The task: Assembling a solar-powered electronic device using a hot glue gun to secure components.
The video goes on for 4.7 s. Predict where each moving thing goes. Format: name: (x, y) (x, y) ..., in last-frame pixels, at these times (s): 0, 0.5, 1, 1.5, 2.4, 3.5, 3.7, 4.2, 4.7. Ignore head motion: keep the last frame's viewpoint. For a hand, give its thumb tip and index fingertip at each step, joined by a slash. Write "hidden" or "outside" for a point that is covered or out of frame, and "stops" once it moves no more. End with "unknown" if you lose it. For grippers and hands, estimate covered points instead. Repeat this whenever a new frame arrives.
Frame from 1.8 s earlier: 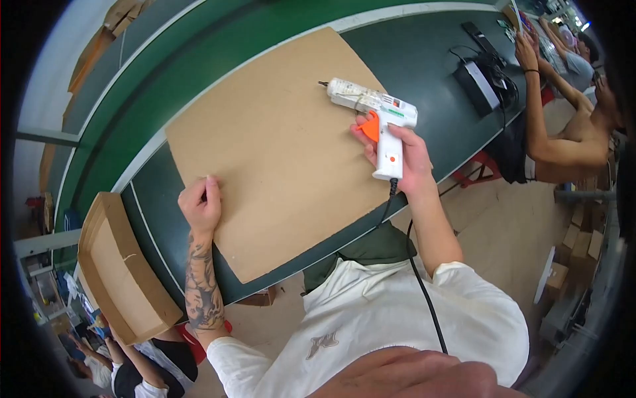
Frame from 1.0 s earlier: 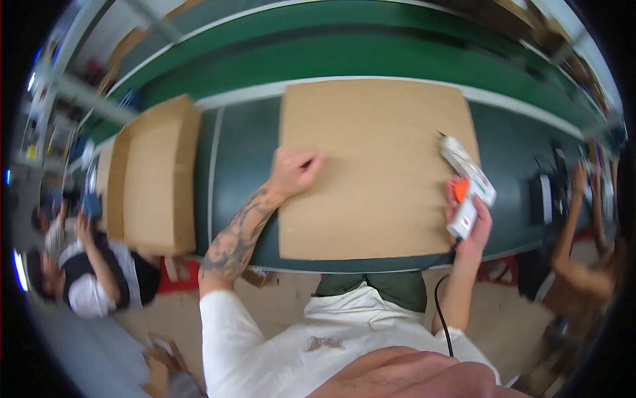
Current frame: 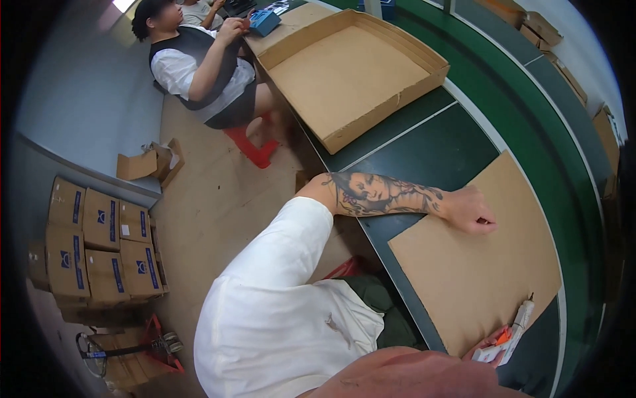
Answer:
left hand: (489, 228)/(476, 225) (489, 230)/(475, 225) (488, 229)/(473, 224) (488, 231)/(474, 226) (484, 221)/(476, 221) (480, 216)/(471, 215) (479, 216)/(472, 216) (480, 215)/(472, 216) (482, 226)/(476, 226)

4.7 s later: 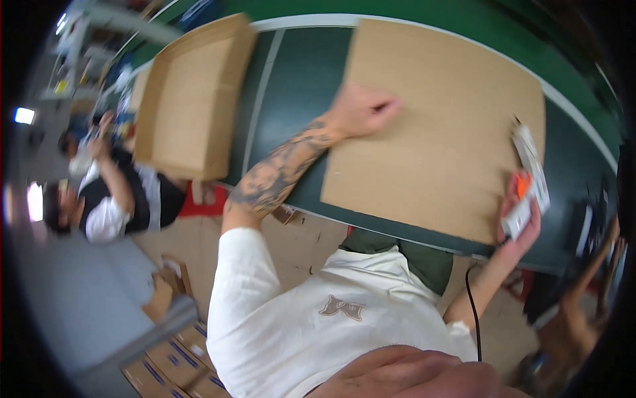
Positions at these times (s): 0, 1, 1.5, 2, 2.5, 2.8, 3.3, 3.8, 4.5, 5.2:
white hot glue gun with orange trigger: (532, 181) (530, 175) (532, 183) (529, 191) (527, 226) (526, 200) (528, 176) stops
blue plastic device housing: (199, 13) hidden hidden (206, 15) (216, 9) outside (445, 132) (456, 196) stops
small white-framed solar panel: hidden hidden hidden (195, 8) outside outside (457, 124) (439, 185) (439, 185) (452, 198)
left hand: (395, 106)/(390, 110) (400, 95)/(393, 102) outside (212, 2)/(174, 22) outside/(191, 5) outside (430, 169)/(445, 95) (402, 223)/(458, 182) (425, 230)/(460, 186) (419, 215)/(450, 224)
right hand: (532, 200)/(526, 174) (533, 197)/(527, 170) (533, 207)/(528, 182) (535, 221)/(525, 196) (518, 252)/(516, 236) (526, 218)/(519, 195) (527, 190)/(519, 165) stops

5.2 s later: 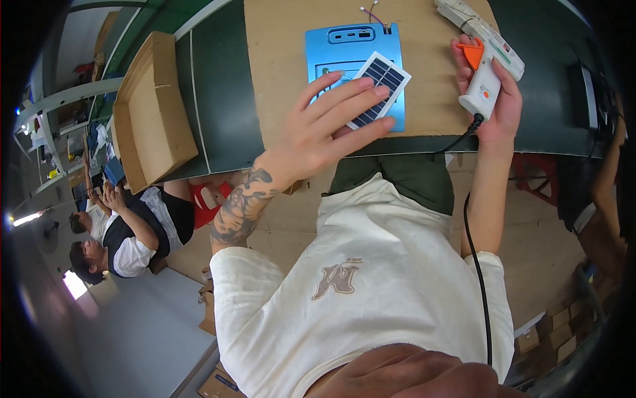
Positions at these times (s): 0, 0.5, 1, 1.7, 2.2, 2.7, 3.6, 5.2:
white hot glue gun with orange trigger: (491, 48) (490, 50) (561, 79) (498, 109) (496, 103) (507, 108) (517, 102) (595, 133)
small white-framed solar panel: (374, 90) (367, 59) (384, 44) (384, 44) hidden hidden hidden (375, 65)
left hand: (355, 125)/(389, 119) (328, 69)/(341, 58) (351, 58)/(356, 41) (360, 44)/(362, 27) (355, 47)/(360, 26) (356, 49)/(361, 27) (347, 51)/(350, 26) (354, 72)/(361, 65)
right hand: (495, 61)/(475, 38) (495, 63)/(476, 38) (572, 132)/(554, 80) (491, 161)/(493, 110) (488, 149)/(499, 102) (499, 159)/(513, 110) (520, 159)/(529, 108) (603, 194)/(578, 140)

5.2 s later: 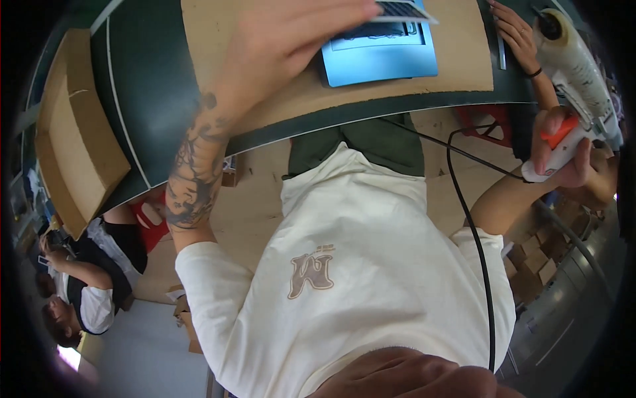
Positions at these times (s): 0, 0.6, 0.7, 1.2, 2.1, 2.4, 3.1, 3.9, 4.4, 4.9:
white hot glue gun with orange trigger: (581, 99) (524, 78) (521, 68) (510, 60) (497, 57) (508, 63) (462, 15) outside outside (449, 4)
blue plastic device housing: (378, 42) (354, 30) (351, 27) (384, 15) (391, 22) outside outside (294, 13) (299, 18) (304, 20)
small white-framed solar panel: (393, 12) (371, 22) (370, 23) (400, 12) (400, 19) hidden hidden hidden hidden hidden
left hand: (349, 21)/(371, 11) (328, 70)/(365, 33) (334, 75)/(362, 28) (391, 100)/(406, 22) (367, 56)/(423, 11) (376, 19)/outside outside outside outside outside
right hand: (588, 146)/(568, 104) (532, 116)/(512, 75) (527, 108)/(509, 69) (516, 91)/(502, 61) (505, 83)/(492, 56) (513, 93)/(505, 60) (473, 62)/(443, 21) (451, 34)/(429, 10) (449, 32)/(427, 18) (445, 37)/(427, 19)

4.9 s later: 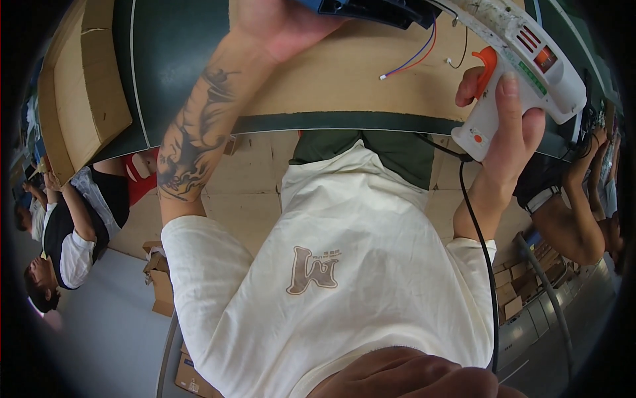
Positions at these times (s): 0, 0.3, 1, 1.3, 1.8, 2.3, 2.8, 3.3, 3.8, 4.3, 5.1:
white hot glue gun with orange trigger: (517, 48) (507, 52) (506, 52) (534, 83) (520, 92) (529, 99) (535, 96) (496, 139) (509, 82) (515, 67) (517, 66)
blue plastic device housing: (370, 10) (371, 10) outside outside hidden hidden hidden hidden hidden hidden hidden
small white-framed solar panel: hidden hidden hidden hidden hidden hidden hidden hidden hidden (416, 14) (455, 3)
right hand: (504, 77)/(490, 52) (489, 75)/(483, 46) (508, 84)/(494, 43) (536, 114)/(529, 85) (523, 124)/(516, 98) (530, 129)/(524, 103) (528, 127)/(520, 130) (508, 156)/(492, 144) (516, 111)/(506, 83) (519, 94)/(508, 64) (520, 91)/(508, 58)

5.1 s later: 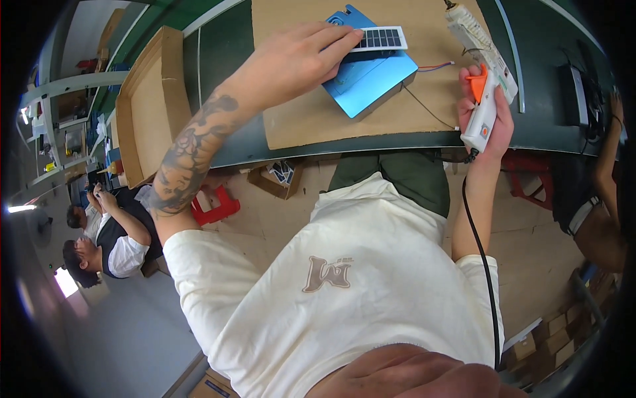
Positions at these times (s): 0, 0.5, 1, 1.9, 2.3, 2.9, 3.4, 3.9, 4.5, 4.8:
white hot glue gun with orange trigger: (491, 68) (505, 76) (510, 101) (514, 118) (512, 114) (497, 104) (470, 83) (469, 79) (468, 62) (481, 54)
small white-framed solar panel: (373, 39) (350, 35) (347, 31) (397, 30) (358, 39) hidden hidden hidden hidden hidden
left hand: (333, 60)/(363, 38) (331, 59)/(335, 40) (334, 41)/(340, 17) (360, 31)/(385, 14) (345, 44)/(352, 33) (340, 48)/(347, 21) (333, 60)/(343, 25) (338, 68)/(349, 32) stops
right hand: (501, 91)/(481, 65) (517, 113)/(492, 84) (527, 147)/(499, 109) (524, 155)/(504, 126) (524, 153)/(503, 124) (504, 146)/(496, 101) (474, 123)/(473, 81) (469, 114)/(477, 85) (474, 100)/(483, 72) (496, 100)/(496, 71)

